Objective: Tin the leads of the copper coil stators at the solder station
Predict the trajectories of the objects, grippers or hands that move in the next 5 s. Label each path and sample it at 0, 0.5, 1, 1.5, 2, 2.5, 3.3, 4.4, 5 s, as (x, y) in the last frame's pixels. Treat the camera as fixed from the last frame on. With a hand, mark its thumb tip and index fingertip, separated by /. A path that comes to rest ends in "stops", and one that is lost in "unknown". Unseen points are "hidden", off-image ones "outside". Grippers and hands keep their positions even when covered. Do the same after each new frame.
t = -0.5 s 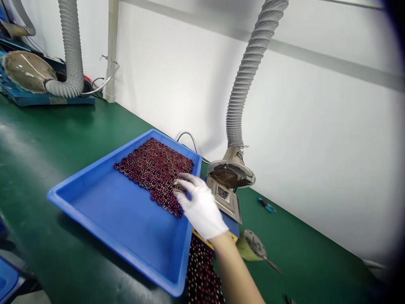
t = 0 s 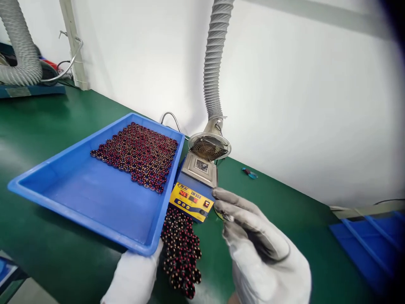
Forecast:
copper coil stator: hidden hidden (221, 206) (227, 211) (219, 203) (216, 197) (218, 196) (211, 195) (208, 204)
right hand: (223, 226)/(223, 214) (252, 210)/(236, 192) (223, 203)/(229, 197) (260, 203)/(244, 199) (227, 191)/(223, 192) (221, 192)/(216, 192) (229, 204)/(216, 188) (220, 199)/(214, 189) (218, 204)/(205, 185)

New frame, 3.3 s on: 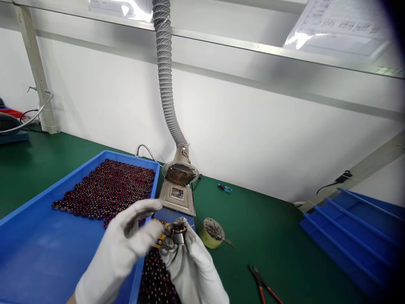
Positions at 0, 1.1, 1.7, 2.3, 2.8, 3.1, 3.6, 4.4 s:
copper coil stator: (179, 232) (173, 233) (168, 245) (171, 244) (175, 244) (174, 243) (174, 240) (173, 249)
left hand: (167, 230)/(169, 221) (152, 219)/(157, 218) (161, 235)/(166, 239) (159, 237)/(159, 236) (158, 267)/(172, 236) (160, 248)/(172, 243) (159, 241)/(165, 223) (157, 248)/(171, 256)
right hand: (188, 239)/(179, 223) (180, 236)/(176, 225) (177, 243)/(168, 223) (182, 249)/(176, 225) (183, 245)/(177, 223) (183, 245)/(178, 222) (181, 240)/(178, 224) (182, 249)/(175, 227)

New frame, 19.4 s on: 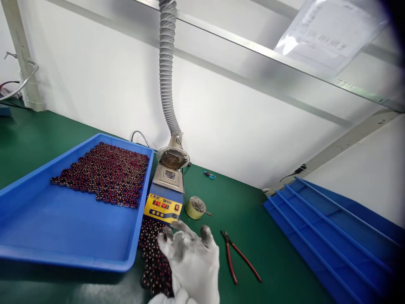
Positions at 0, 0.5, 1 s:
right hand: (199, 222)/(182, 228) (218, 230)/(199, 207) (151, 297)/(147, 278)

